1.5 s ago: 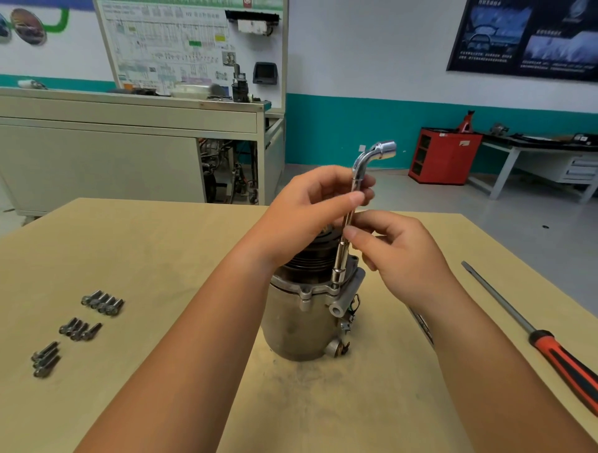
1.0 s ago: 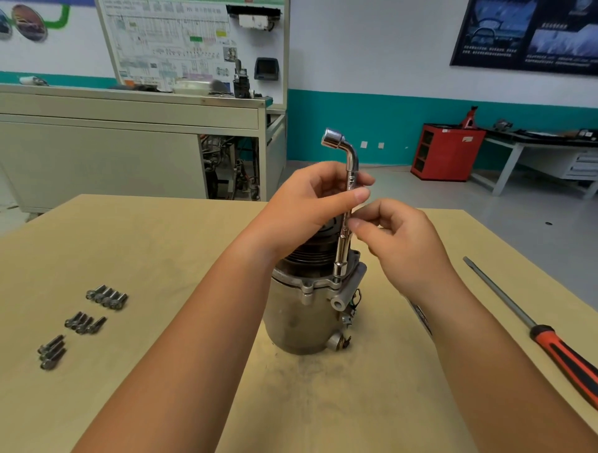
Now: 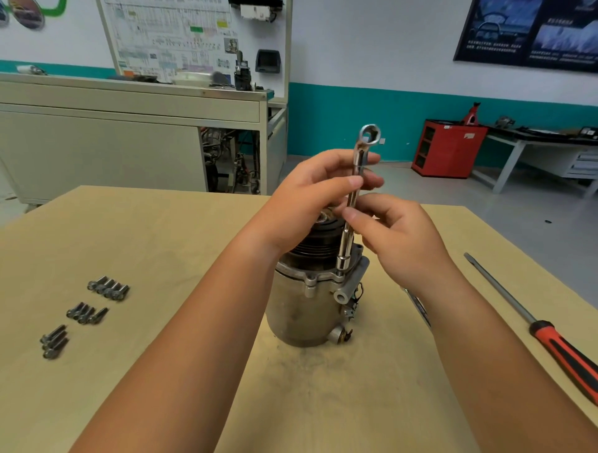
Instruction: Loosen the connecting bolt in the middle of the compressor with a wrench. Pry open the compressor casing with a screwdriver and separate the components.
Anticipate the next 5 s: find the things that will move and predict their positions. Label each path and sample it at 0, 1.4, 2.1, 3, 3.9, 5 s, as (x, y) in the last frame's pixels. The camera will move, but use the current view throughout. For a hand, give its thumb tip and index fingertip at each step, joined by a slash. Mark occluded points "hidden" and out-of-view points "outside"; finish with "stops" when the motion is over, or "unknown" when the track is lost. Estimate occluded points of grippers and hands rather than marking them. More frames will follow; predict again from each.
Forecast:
L-shaped chrome socket wrench: (353, 198) (486, 329) stops
compressor front cover with pulley: (318, 243) (318, 243) (318, 243) (318, 243) (318, 231) hidden
small steel bolt: hidden (335, 267) (356, 230) (81, 346) (60, 352) (60, 352)
left hand: (359, 181)/(377, 160) (485, 362)/(490, 323) (411, 331)/(364, 224) (49, 395)/(42, 349) (270, 239)/(280, 239) unknown
right hand: (340, 208)/(330, 212) (461, 297)/(480, 306) (346, 238)/(344, 231) (75, 344)/(65, 339) (352, 245)/(346, 230) unknown

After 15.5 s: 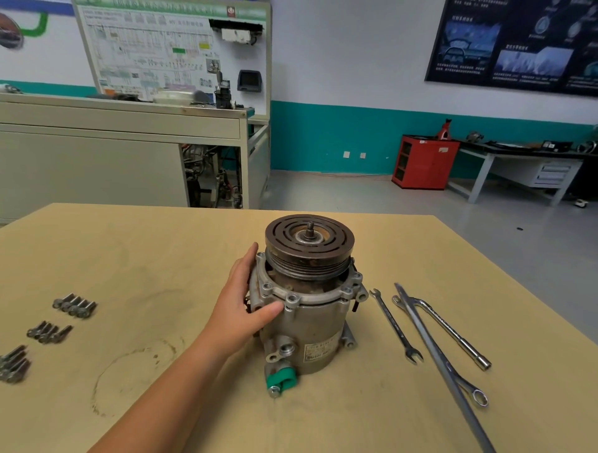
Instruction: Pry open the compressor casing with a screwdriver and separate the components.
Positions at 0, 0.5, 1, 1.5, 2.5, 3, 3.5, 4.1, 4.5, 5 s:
long screwdriver with red and black handle: hidden hidden hidden hidden hidden (518, 332) (492, 313) (487, 308) stops
compressor front cover with pulley: hidden (308, 262) (289, 270) hidden hidden (310, 256) (315, 249) (322, 250) (334, 255) (337, 249)
gray cylindrical compressor housing: hidden (308, 342) (289, 361) hidden hidden (306, 329) (308, 327) (312, 326) (322, 323) (322, 323)

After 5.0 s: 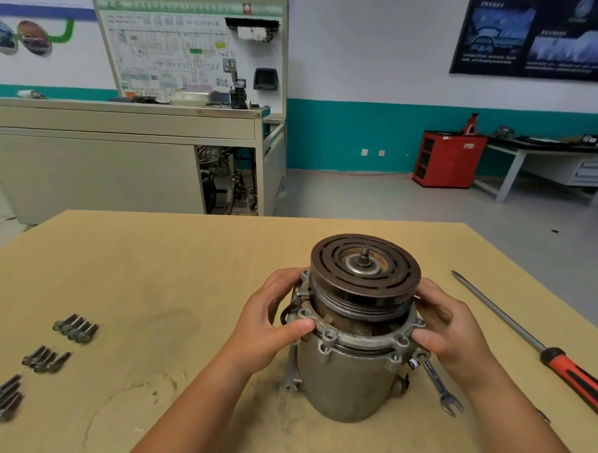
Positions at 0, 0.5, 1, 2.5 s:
compressor front cover with pulley: (363, 285) (380, 246) (295, 242) (155, 363)
left hand: (322, 306)/(314, 271) (329, 270)/(317, 228) (229, 272)/(244, 231) (107, 399)/(147, 325)
right hand: (406, 334)/(387, 277) (425, 281)/(402, 231) (359, 280)/(338, 227) (216, 367)/(203, 340)

